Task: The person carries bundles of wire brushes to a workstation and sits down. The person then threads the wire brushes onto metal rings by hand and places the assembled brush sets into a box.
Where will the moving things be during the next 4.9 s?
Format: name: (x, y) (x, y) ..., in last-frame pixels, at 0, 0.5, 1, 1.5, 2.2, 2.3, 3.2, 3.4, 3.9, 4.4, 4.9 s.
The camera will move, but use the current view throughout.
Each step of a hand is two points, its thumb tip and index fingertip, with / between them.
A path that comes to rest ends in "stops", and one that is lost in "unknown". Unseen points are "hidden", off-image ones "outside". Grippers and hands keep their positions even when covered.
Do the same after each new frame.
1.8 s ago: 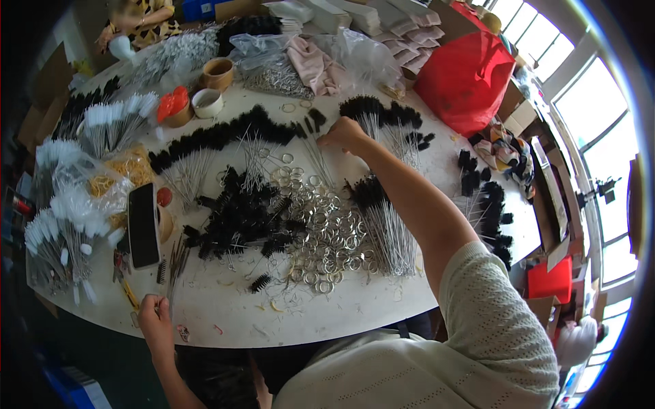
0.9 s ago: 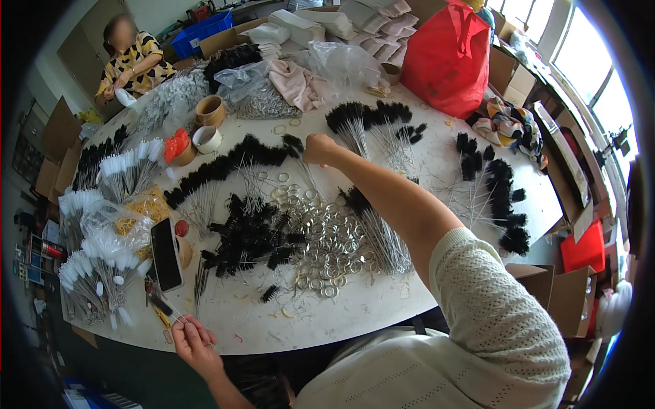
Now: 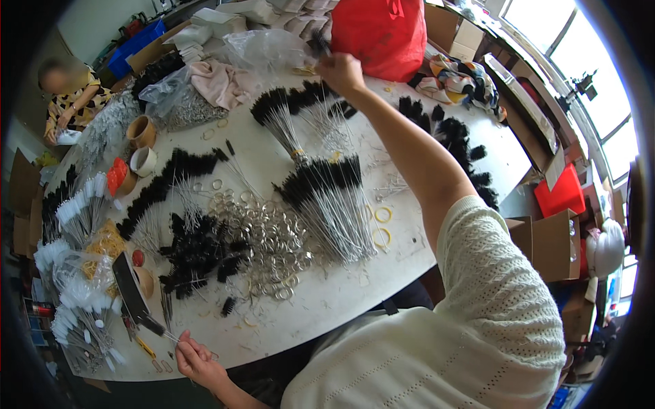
bunch of black wire brushes: (164, 333) (182, 330) (248, 265) (337, 335) (337, 343) (345, 338) (347, 314) (357, 312) (310, 336) (317, 345) (307, 340)
metal ring: hidden hidden hidden hidden hidden hidden (300, 327) (300, 334) (288, 339) (283, 346) (275, 355)
left hand: (180, 342)/(189, 333) (204, 345)/(214, 338) (294, 290)/(289, 272) (324, 303)/(322, 301) (328, 345)/(319, 340) (326, 337)/(320, 333) (288, 327)/(286, 318) (300, 341)/(292, 326) (287, 343)/(274, 330) (281, 351)/(273, 333) (274, 361)/(262, 340)
right hand: (317, 67)/(326, 68) (364, 194)/(369, 185) (318, 211)/(303, 208) (311, 262)/(300, 271) (332, 338)/(334, 338) (347, 339)/(352, 342) (315, 339)/(311, 335) (324, 341)/(316, 342) (298, 342)/(290, 338) (305, 351)/(301, 346) (325, 330)/(318, 323)

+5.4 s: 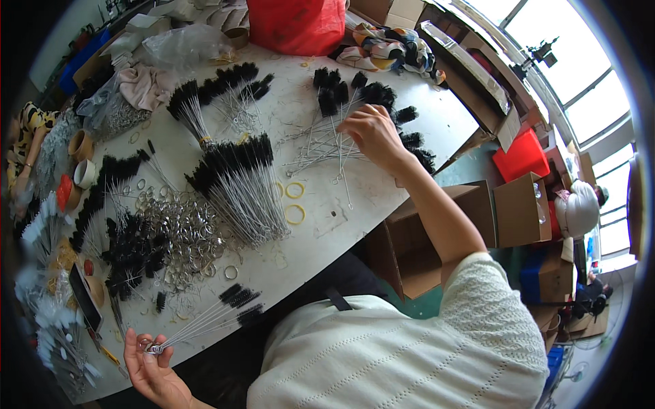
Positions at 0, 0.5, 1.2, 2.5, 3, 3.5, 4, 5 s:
bunch of black wire brushes: (207, 320) (204, 321) (206, 336) (169, 330) (177, 340) (171, 340) (171, 336) (179, 328)
metal ring: (147, 346) (148, 345) (166, 359) (150, 325) (156, 335) (147, 332) (145, 325) (152, 320)
large black wire brush: hidden (338, 120) (231, 206) (197, 281) (205, 272) (228, 290) (226, 284) (254, 282)
left hand: (146, 354)/(134, 333) (143, 350)/(129, 331) (162, 365)/(152, 351) (160, 331)/(130, 321) (160, 336)/(135, 321) (151, 336)/(127, 319) (150, 331)/(122, 317) (155, 324)/(127, 310)
right hand: (353, 129)/(345, 130) (348, 125)/(341, 116) (174, 268)/(167, 266) (192, 323)/(147, 321) (206, 331)/(155, 334) (197, 312)/(146, 290) (172, 310)/(133, 316) (183, 315)/(157, 315)

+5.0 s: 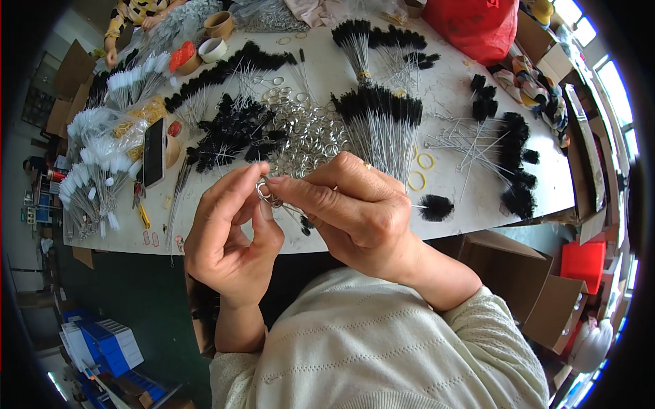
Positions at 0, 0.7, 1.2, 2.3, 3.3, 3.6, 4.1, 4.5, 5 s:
bunch of black wire brushes: (295, 212) (272, 232) (270, 228) (193, 312) hidden hidden hidden hidden hidden
metal ring: (266, 190) (268, 205) (243, 206) (241, 288) hidden hidden hidden hidden hidden
large black wire brush: (411, 206) (423, 216) (399, 211) hidden hidden hidden hidden hidden hidden
bunch of black wire brushes: hidden hidden hidden hidden hidden (244, 65) (256, 26) (328, 60) (312, 43)
left hand: (262, 197)/(247, 165) (259, 199)/(252, 179) (230, 198)/(242, 192) (239, 294)/(235, 287) (207, 99)/(202, 103) (206, 103)/(202, 106) (177, 92)/(179, 94) (138, 193)/(140, 186) (176, 216)/(171, 217)
right hand: (305, 203)/(285, 185) (312, 218)/(285, 202) (289, 213)/(270, 204) (316, 226)/(320, 226) (285, 106)/(290, 107) (249, 67)/(259, 69) (260, 18)/(256, 26) (318, 69)/(330, 68) (317, 53)/(321, 55)

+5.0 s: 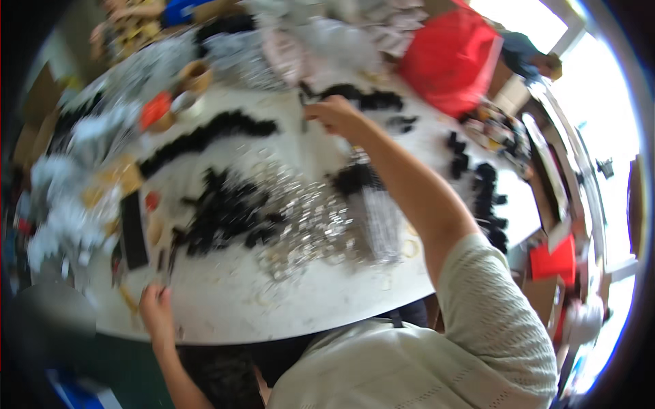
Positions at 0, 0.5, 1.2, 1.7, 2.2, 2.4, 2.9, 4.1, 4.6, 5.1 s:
bunch of black wire brushes: (309, 104) (403, 91) (441, 77) (387, 167) (353, 246) (318, 285) (398, 267) (410, 290) (399, 305) (404, 308)
metal ring: hidden hidden hidden hidden hidden hidden hidden (334, 278) (344, 307) (347, 320)
left hand: (167, 290)/(162, 291) (161, 295)/(156, 289) (219, 297)/(228, 296) (220, 311)/(235, 310) (360, 265)/(362, 251) (343, 268)/(343, 264) (365, 303)/(370, 290) (328, 277)/(329, 278) (337, 301)/(346, 295) (341, 325)/(347, 307)
right hand: (314, 116)/(317, 118) (395, 103)/(401, 103) (432, 80)/(425, 89) (387, 186)/(390, 185) (355, 266)/(346, 241) (389, 260)/(374, 243) (408, 266)/(407, 266) (389, 291)/(384, 287) (362, 328)/(359, 323) (361, 338)/(359, 335)

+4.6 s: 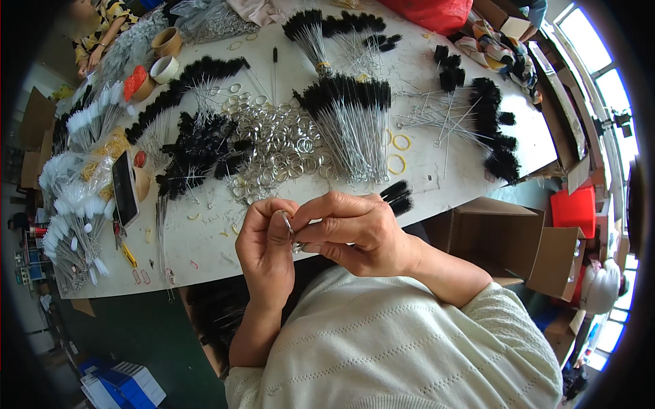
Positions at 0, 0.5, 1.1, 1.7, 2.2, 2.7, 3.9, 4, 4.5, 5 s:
bunch of black wire brushes: (356, 218) (357, 219) (317, 234) (305, 225) (306, 237) (308, 235) (276, 242) (280, 242) (277, 247) (257, 266)
metal ring: (288, 223) (285, 235) (288, 230) (279, 218) (282, 237) (285, 234) (199, 255) (203, 249) (213, 259) (205, 275)
large black wire brush: hidden hidden hidden hidden hidden hidden (465, 106) (462, 110) (362, 50) (257, 120)
left hand: (276, 215)/(290, 210) (282, 243)/(279, 218) (279, 243)/(272, 216) (271, 232)/(268, 205) (272, 246)/(266, 216) (281, 245)/(274, 218) (190, 262)/(185, 235) (194, 258)/(190, 232) (207, 268)/(200, 244) (201, 282)/(195, 261)
right hand: (314, 249)/(304, 241) (309, 260)/(300, 254) (303, 231)/(293, 230) (289, 217)/(288, 224) (293, 245)/(292, 241) (294, 236)/(294, 231) (452, 131)/(446, 127) (447, 125)/(443, 124) (339, 69)/(324, 60) (229, 192)/(228, 191)

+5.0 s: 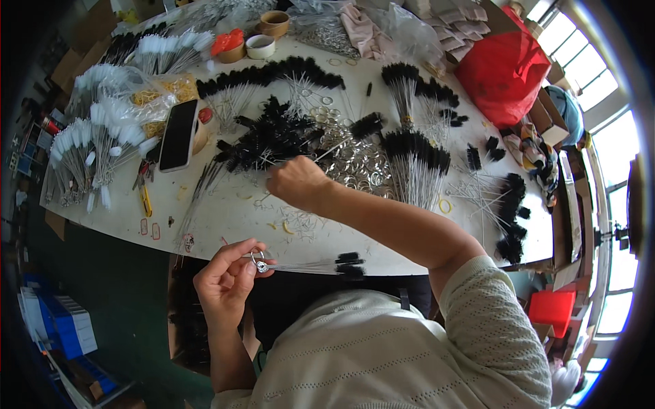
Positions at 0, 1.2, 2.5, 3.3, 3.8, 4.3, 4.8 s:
bunch of black wire brushes: (315, 266) (313, 232) (253, 290) hidden hidden hidden hidden
metal ring: (256, 258) (295, 218) (242, 256) hidden hidden hidden hidden
large black wire brush: (346, 140) (427, 239) hidden hidden hidden hidden hidden
thin black wire brush: hidden hidden hidden hidden (208, 101) (210, 99) (160, 108)
black wire brushes: hidden hidden hidden hidden (302, 79) (352, 23) (366, 71)
left hand: (249, 263)/(250, 240) (290, 231)/(284, 199) (210, 243)/(237, 255) (232, 284)/(240, 278) (228, 98)/(218, 101) (222, 97)/(215, 101) (164, 127)/(169, 125)
right hand: (287, 191)/(285, 189) (337, 233)/(314, 213) (293, 263)/(294, 250) (330, 207)/(327, 202) (303, 81)/(305, 79) (336, 30)/(331, 35) (362, 82)/(366, 84)

